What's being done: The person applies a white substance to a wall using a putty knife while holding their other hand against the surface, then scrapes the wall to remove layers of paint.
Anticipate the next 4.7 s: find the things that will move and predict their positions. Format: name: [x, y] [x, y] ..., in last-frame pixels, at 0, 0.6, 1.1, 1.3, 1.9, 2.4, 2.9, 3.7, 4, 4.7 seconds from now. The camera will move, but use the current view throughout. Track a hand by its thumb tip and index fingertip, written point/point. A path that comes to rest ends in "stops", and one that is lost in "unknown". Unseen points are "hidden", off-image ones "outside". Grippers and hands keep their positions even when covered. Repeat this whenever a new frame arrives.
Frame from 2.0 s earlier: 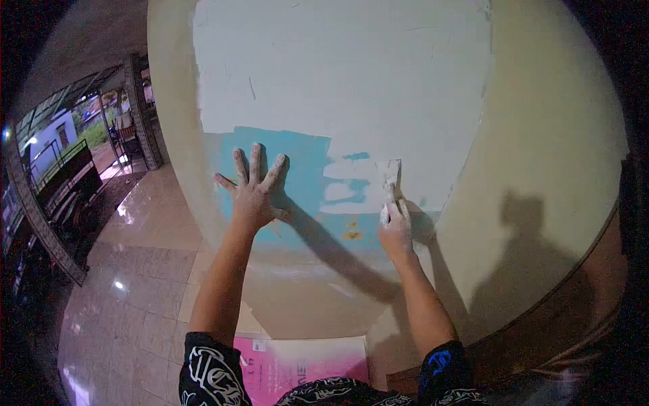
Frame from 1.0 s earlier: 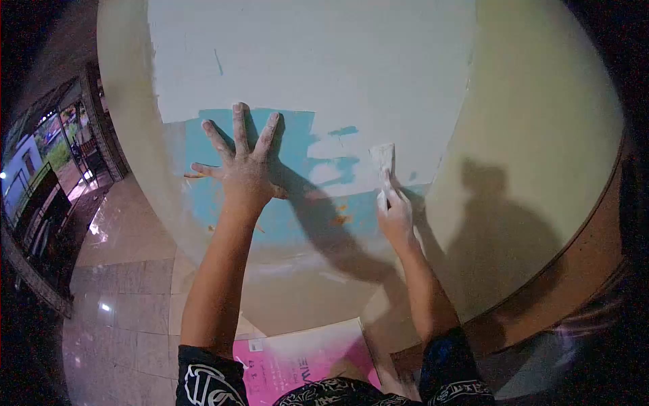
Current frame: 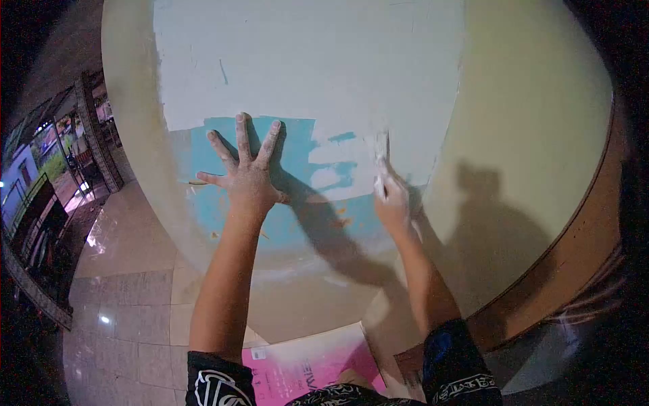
putty knife with yellow handle: [379, 159] [371, 196] [368, 194] [368, 136] [358, 174] [347, 177] [341, 149] [333, 135] [331, 174] [332, 178]
right hand: [377, 181]/[377, 172] [369, 208]/[370, 188] [367, 207]/[367, 188] [367, 163]/[368, 145] [358, 187]/[362, 164] [344, 193]/[347, 168] [338, 169]/[343, 140] [330, 162]/[334, 132] [326, 191]/[332, 162] [328, 198]/[334, 169]

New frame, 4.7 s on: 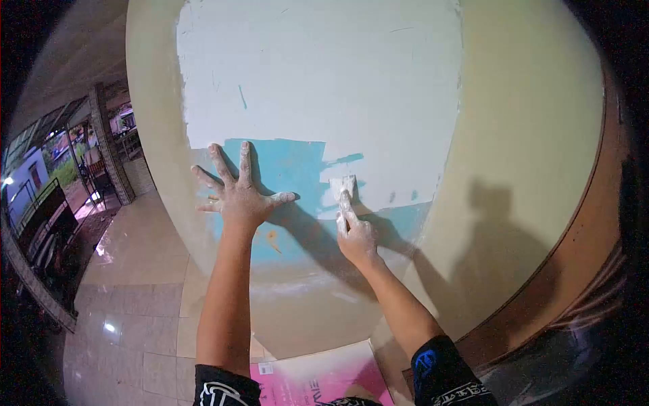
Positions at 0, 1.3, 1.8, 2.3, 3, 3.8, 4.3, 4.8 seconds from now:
putty knife with yellow handle: [343, 198] [342, 187] [355, 198] [362, 185] [372, 192] [376, 182] [377, 186] [377, 200]
right hand: [339, 216]/[345, 189] [339, 208]/[345, 179] [351, 212]/[357, 187] [357, 203]/[364, 179] [368, 208]/[371, 188] [374, 196]/[376, 175] [374, 200]/[377, 184] [375, 216]/[377, 196]

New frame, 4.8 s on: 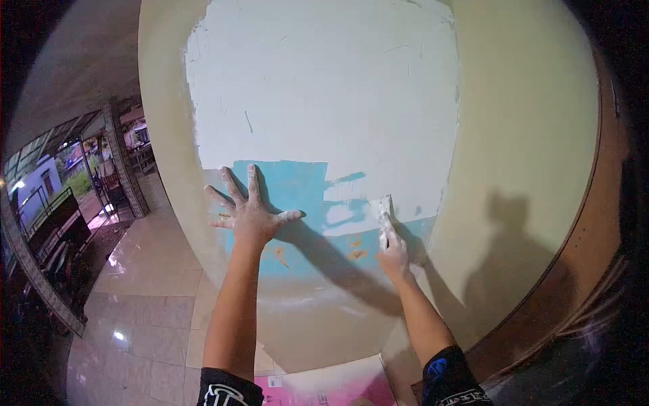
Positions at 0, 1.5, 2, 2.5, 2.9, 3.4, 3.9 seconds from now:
putty knife with yellow handle: [383, 217] [390, 182] [392, 183] [391, 215] [389, 225] [385, 206] [385, 179]
left hand: [302, 218]/[252, 169] [301, 217]/[249, 167] [324, 207]/[257, 167] unknown
right hand: [382, 233]/[384, 214] [383, 212]/[391, 187] [386, 211]/[395, 186] [385, 237]/[392, 212] [381, 247]/[389, 220] [379, 230]/[385, 205] [379, 208]/[387, 182]

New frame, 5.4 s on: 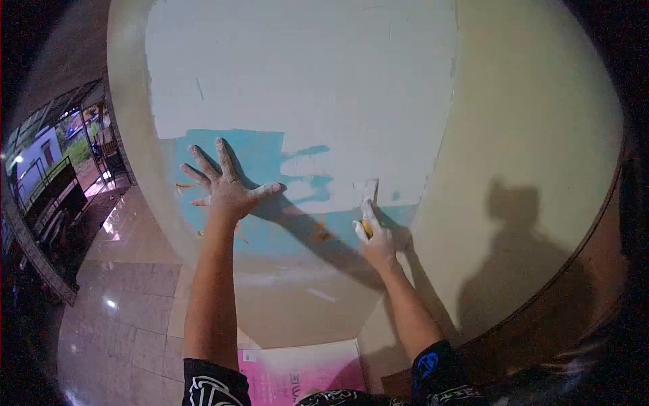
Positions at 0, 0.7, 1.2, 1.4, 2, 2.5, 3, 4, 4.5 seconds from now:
putty knife with yellow handle: [366, 203] [392, 143] [390, 158] [385, 195] [399, 156] [400, 158] [419, 152] [415, 182] [408, 205]
left hand: [281, 193]/[219, 140] [280, 192]/[215, 141] [281, 193]/[216, 141] [282, 192]/[217, 139] [282, 193]/[217, 142] [281, 192]/[218, 139] [282, 191]/[217, 139] [304, 195]/[251, 137] [304, 195]/[248, 136]
right hand: [359, 217]/[369, 192] [380, 171]/[389, 149] [379, 185]/[387, 164] [377, 210]/[386, 187] [393, 181]/[398, 166] [394, 182]/[401, 161] [408, 183]/[415, 169] [404, 201]/[413, 187] [400, 221]/[411, 201]

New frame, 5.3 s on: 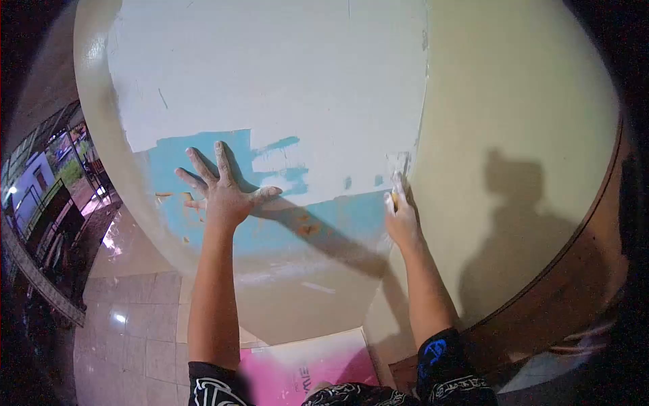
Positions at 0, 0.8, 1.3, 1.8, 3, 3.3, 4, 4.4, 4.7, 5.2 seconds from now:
putty knife with yellow handle: [396, 176] [386, 167] [375, 166] [365, 171] [338, 201] [336, 200] [324, 193] [315, 207] [311, 218] [292, 204]
right hand: [387, 199]/[395, 181] [376, 191]/[386, 165] [366, 194]/[375, 170] [356, 199]/[364, 173] [333, 224]/[340, 196] [331, 224]/[338, 195] [320, 219]/[326, 188] [310, 232]/[317, 203] [305, 238]/[310, 209] [287, 229]/[293, 198]

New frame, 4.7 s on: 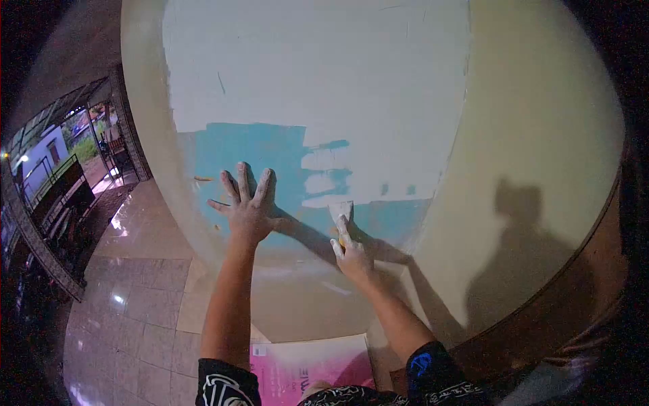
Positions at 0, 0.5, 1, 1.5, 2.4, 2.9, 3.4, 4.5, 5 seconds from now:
putty knife with yellow handle: [342, 221] [327, 206] [324, 180] [328, 162] [330, 150] [334, 140] [339, 118] [333, 174] [327, 187]
left hand: [282, 226]/[268, 172] [270, 219]/[250, 166] [281, 208]/[247, 166] [281, 209]/[248, 164] [282, 210]/[244, 164] [281, 209]/[248, 163] [284, 208]/[244, 159] stops
right hand: [333, 240]/[342, 213] [319, 230]/[328, 200] [316, 207]/[326, 176] [318, 193]/[331, 161] [320, 182]/[333, 145] [323, 173]/[337, 136] [329, 153]/[343, 113] [323, 201]/[335, 166] [320, 211]/[330, 178]

